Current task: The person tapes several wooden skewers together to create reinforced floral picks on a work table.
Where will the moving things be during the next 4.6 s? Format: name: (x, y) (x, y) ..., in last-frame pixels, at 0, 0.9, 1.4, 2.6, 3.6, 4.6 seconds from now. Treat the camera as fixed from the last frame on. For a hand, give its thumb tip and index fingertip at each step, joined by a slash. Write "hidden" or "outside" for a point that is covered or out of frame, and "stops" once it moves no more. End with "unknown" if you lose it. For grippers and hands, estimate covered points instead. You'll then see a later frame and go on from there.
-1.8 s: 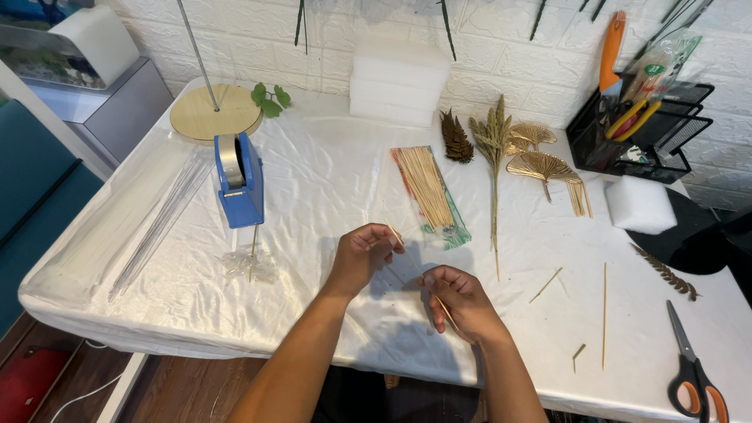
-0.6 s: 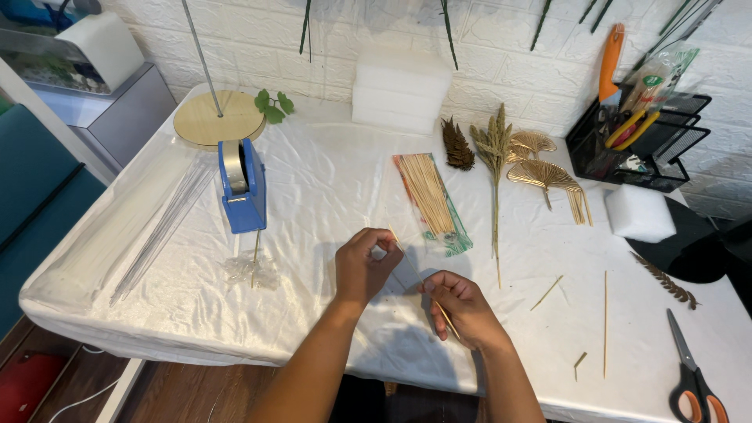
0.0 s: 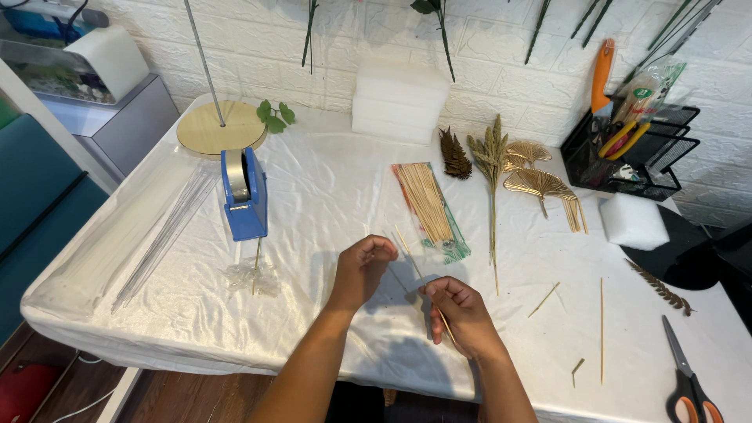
left hand: (387, 256)/(394, 256) (399, 249)/(403, 253) (394, 250)/(399, 256) (366, 243)/(368, 240) (391, 246)/(396, 253) (391, 253)/(393, 253)

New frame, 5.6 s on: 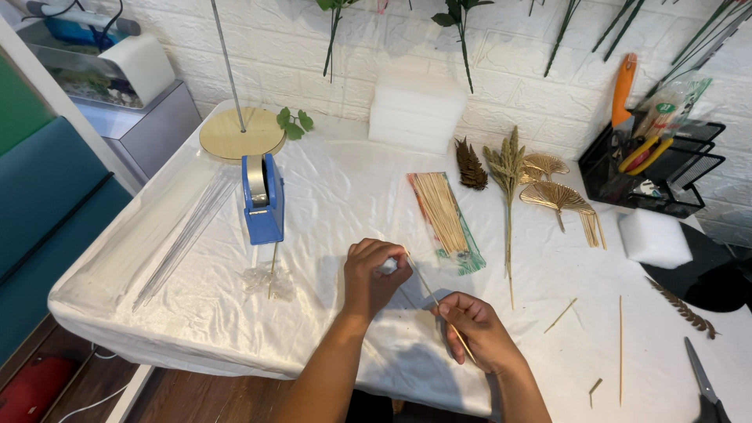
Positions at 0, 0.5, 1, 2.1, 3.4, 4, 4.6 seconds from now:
wooden skewer with clear tape: (438, 305) (452, 307) (448, 304) (422, 299) (410, 297) stops
left hand: (400, 262)/(403, 264) (383, 261)/(383, 272) (411, 267)/(418, 264) (424, 275)/(431, 250) (416, 286)/(433, 272) (413, 280)/(427, 264) (417, 279)/(429, 266)
right hand: (441, 305)/(436, 316) (454, 302)/(448, 311) (454, 300)/(443, 309) (431, 268)/(429, 265) (433, 257)/(431, 259) (431, 243)/(428, 243) (431, 243)/(428, 245)

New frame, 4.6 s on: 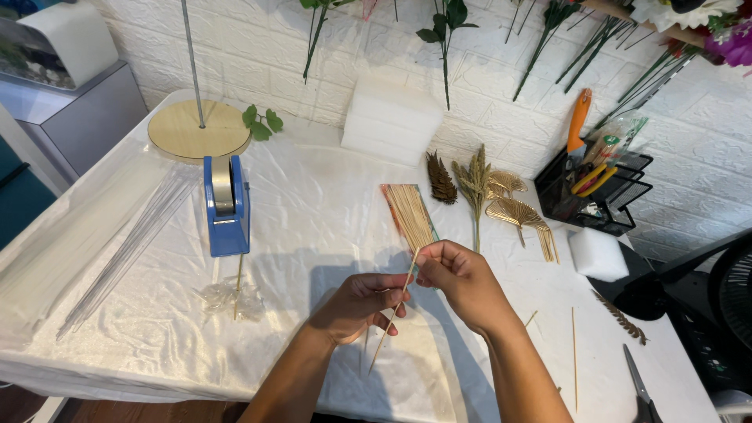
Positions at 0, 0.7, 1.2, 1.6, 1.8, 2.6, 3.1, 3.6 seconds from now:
wooden skewer with clear tape: (395, 309) (389, 307) (378, 308) (381, 304) (387, 305) (385, 299) (375, 295) (383, 300)
left hand: (400, 296)/(411, 282) (394, 293)/(406, 282) (385, 286)/(398, 272) (389, 286)/(400, 274) (391, 289)/(403, 277) (385, 284)/(399, 273) (376, 269)/(379, 256) (384, 278)/(381, 271)
right hand: (418, 260)/(414, 262) (427, 260)/(426, 257) (398, 289)/(402, 301) (422, 262)/(409, 254) (424, 252)/(419, 244) (433, 244)/(427, 245) (387, 291)/(385, 296) (401, 262)/(391, 254)

